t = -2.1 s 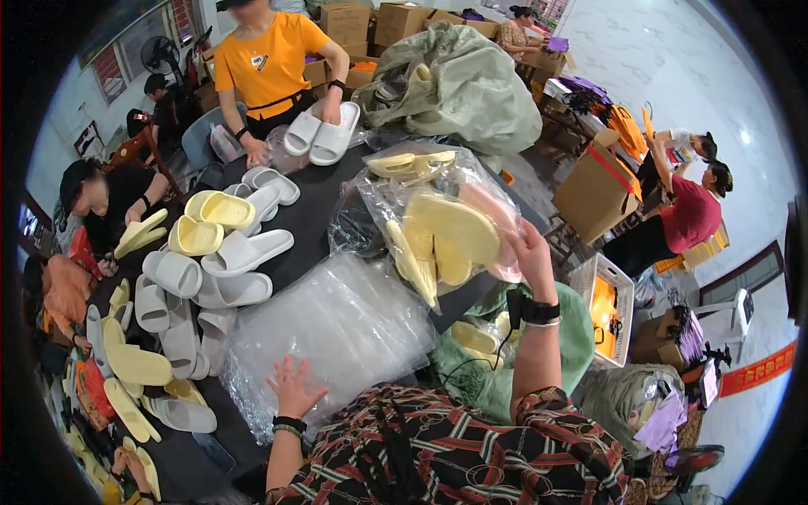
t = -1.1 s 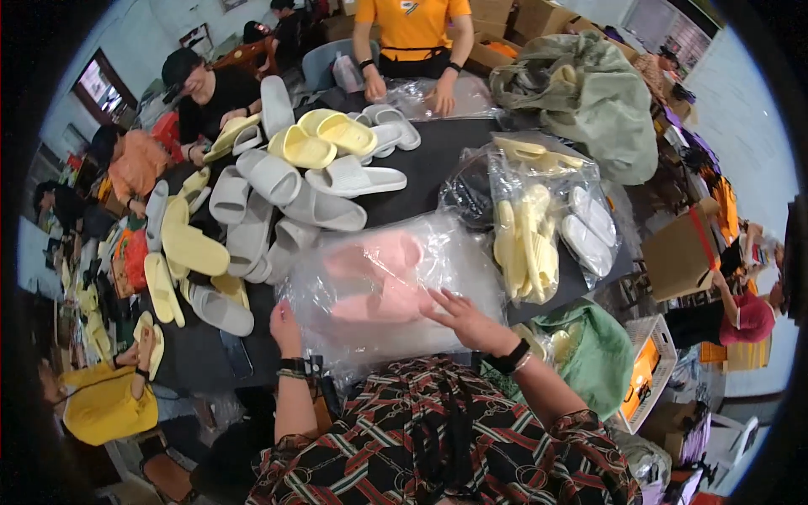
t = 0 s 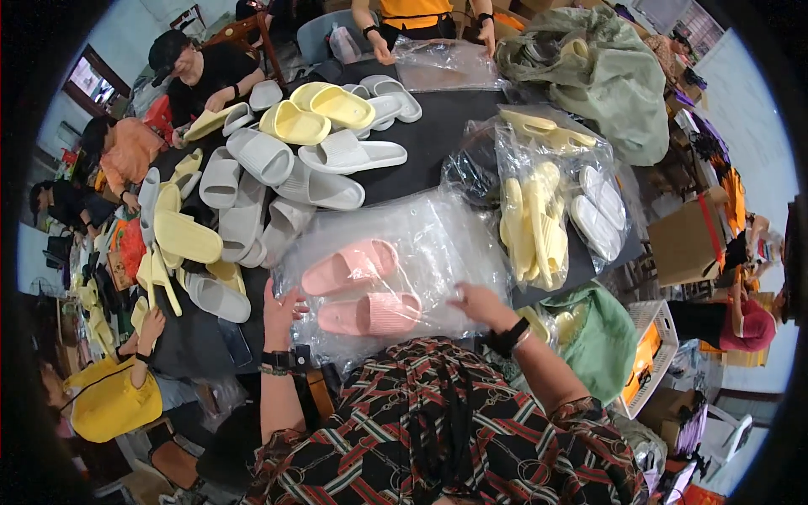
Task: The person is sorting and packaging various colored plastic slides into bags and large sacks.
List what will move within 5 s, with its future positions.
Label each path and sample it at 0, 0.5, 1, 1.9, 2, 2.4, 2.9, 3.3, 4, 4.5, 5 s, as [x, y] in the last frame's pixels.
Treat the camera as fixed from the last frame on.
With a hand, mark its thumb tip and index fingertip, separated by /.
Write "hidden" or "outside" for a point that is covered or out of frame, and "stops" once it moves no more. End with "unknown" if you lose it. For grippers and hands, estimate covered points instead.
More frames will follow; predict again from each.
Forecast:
pair of pink slides: [361, 289] [362, 283] [365, 281] [364, 283] [367, 282] [367, 282] [370, 287] [376, 279] [387, 271] [398, 263] [376, 268]
left hand: [294, 289]/[271, 277] [291, 291]/[271, 279] [304, 326]/[283, 299] [294, 283]/[280, 266] [292, 278]/[286, 267] [318, 314]/[320, 299] [327, 314]/[343, 273] [361, 292]/[363, 277] [357, 280]/[360, 264] [373, 271]/[375, 258] [362, 276]/[357, 268]
right hand: [449, 299]/[458, 285] [434, 212]/[435, 217] [456, 319]/[466, 296] [442, 307]/[424, 247] [446, 307]/[430, 245] [446, 317]/[436, 256] [438, 318]/[425, 255] [438, 319]/[424, 252] [427, 319]/[419, 251] [426, 320]/[411, 253] [425, 305]/[436, 260]

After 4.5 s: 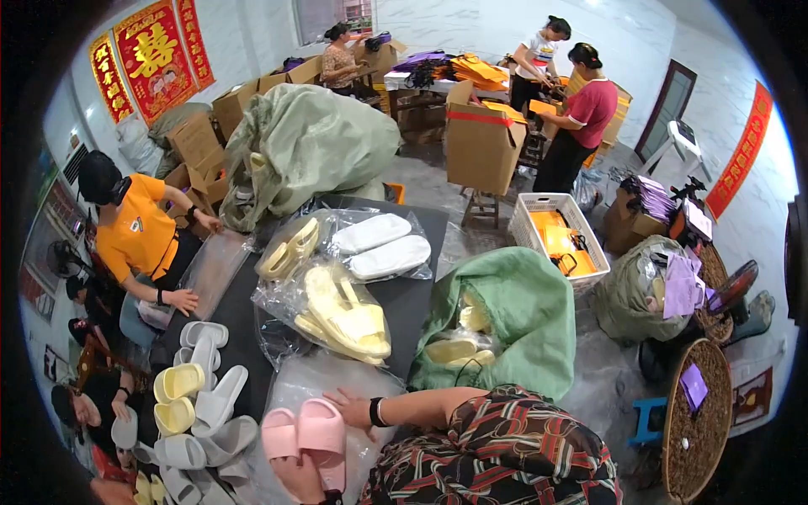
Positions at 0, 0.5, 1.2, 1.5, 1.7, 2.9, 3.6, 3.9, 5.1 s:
pair of pink slides: [304, 439] [311, 448] [331, 461] [334, 460] [328, 473] [174, 488] stops
pair of yellow slides: [346, 309] [346, 309] [346, 309] [346, 309] [346, 309] [346, 309] [346, 309] [358, 298] [310, 453]
left hand: [303, 455]/[295, 447] [313, 459]/[306, 457] [332, 482]/[320, 474] [334, 481]/[322, 470] [334, 480]/[321, 474] [251, 477]/[228, 466] [371, 478]/[338, 459] [368, 478]/[336, 458] outside
right hand: [382, 439]/[321, 415] [374, 430]/[338, 403] [375, 433]/[334, 405] [363, 418]/[338, 404] [384, 429]/[339, 404] [397, 428]/[348, 398] [370, 348]/[345, 296] [388, 300]/[369, 274] [368, 425]/[357, 405]

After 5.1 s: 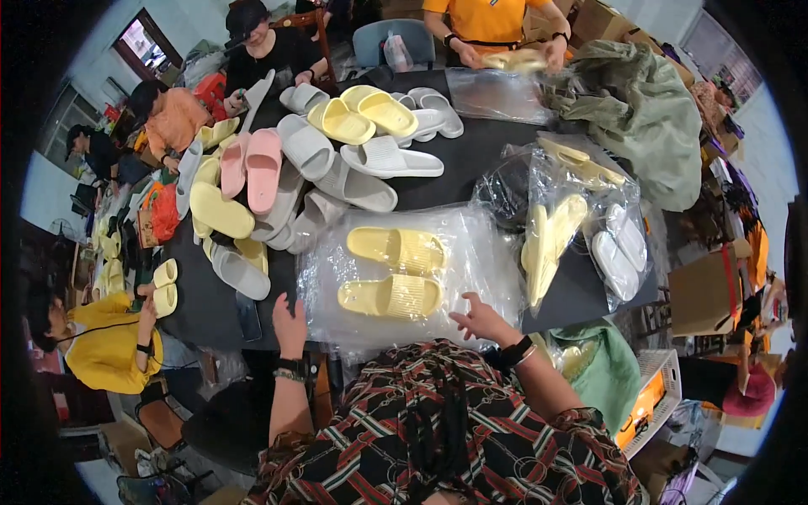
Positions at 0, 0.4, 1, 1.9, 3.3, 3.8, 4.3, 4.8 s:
pair of yellow slides: [393, 273] [401, 272] [408, 276] [396, 269] [407, 268] [413, 263] [403, 267] [291, 278]
left hand: [302, 299]/[287, 292] [337, 289]/[332, 284] [337, 296]/[328, 285] [427, 351]/[452, 338] [352, 297]/[365, 269] [388, 291]/[402, 265] [396, 279]/[399, 268] [277, 285]/[277, 276]
right hand: [457, 317]/[468, 295] [454, 324]/[467, 291] [459, 242]/[471, 234] [447, 226]/[453, 210] [458, 325]/[458, 265] stops

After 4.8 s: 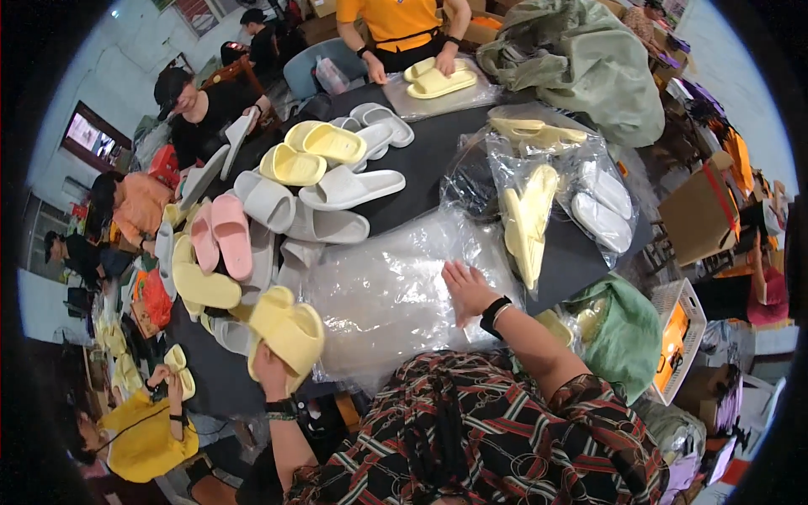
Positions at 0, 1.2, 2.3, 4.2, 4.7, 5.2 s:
pair of yellow slides: [287, 335] [342, 326] [157, 254] hidden hidden hidden
pair of yellow slides: [529, 223] [529, 223] [529, 223] [526, 205] [523, 202] [395, 289]
left hand: [276, 345]/[273, 337] [340, 333]/[335, 332] [144, 259]/[137, 269] [408, 348]/[402, 319] [410, 350]/[404, 320] [369, 356]/[368, 348]

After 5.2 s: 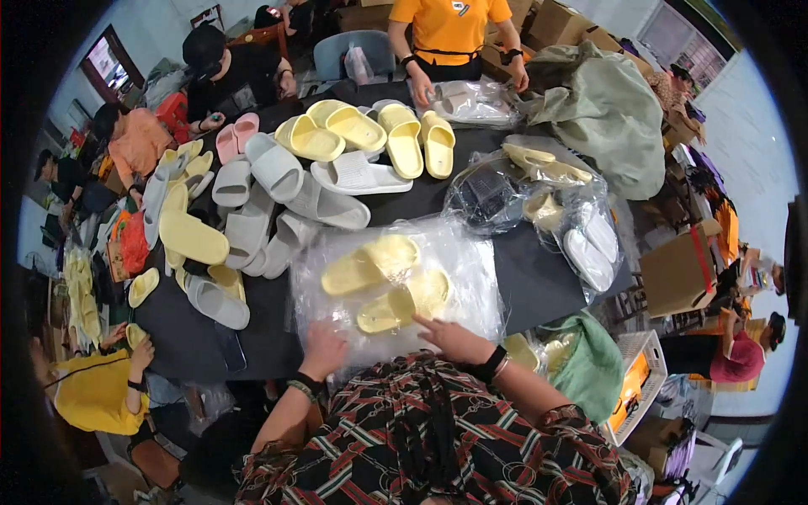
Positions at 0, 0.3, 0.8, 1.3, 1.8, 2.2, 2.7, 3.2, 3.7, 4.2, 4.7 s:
left hand: [345, 345]/[346, 337] [290, 337]/[289, 332] [323, 319]/[313, 317] [331, 313]/[324, 314] [331, 336]/[332, 333] [315, 279]/[320, 291] [303, 278]/[319, 281] [303, 253]/[320, 266] [314, 243]/[323, 256] [306, 251]/[313, 252] [333, 308]/[343, 295]
right hand: [438, 340]/[421, 325] [451, 294]/[452, 284] [454, 314]/[463, 303] [453, 309]/[458, 307] [463, 326]/[466, 314] [429, 239]/[438, 230] [441, 235]/[450, 217] [453, 323]/[442, 260] unknown

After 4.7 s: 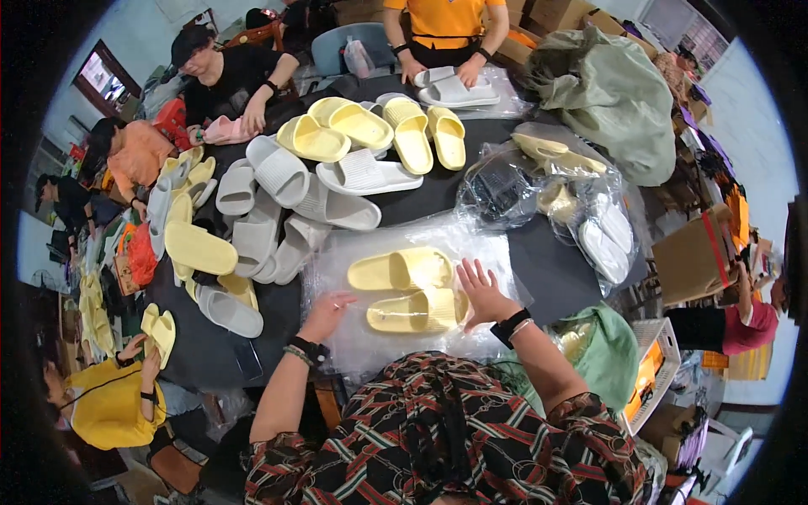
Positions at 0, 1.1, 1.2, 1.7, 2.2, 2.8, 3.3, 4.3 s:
pair of yellow slides: [409, 290] [406, 291] [381, 293] [255, 313] [423, 277] [413, 287] [326, 256] [225, 159]
left hand: [349, 311]/[358, 297] [407, 300]/[415, 282] [385, 300]/[392, 282] [252, 319]/[242, 320] [427, 282]/[416, 279] [417, 292]/[406, 287] [320, 259]/[312, 257] [417, 345]/[414, 304]

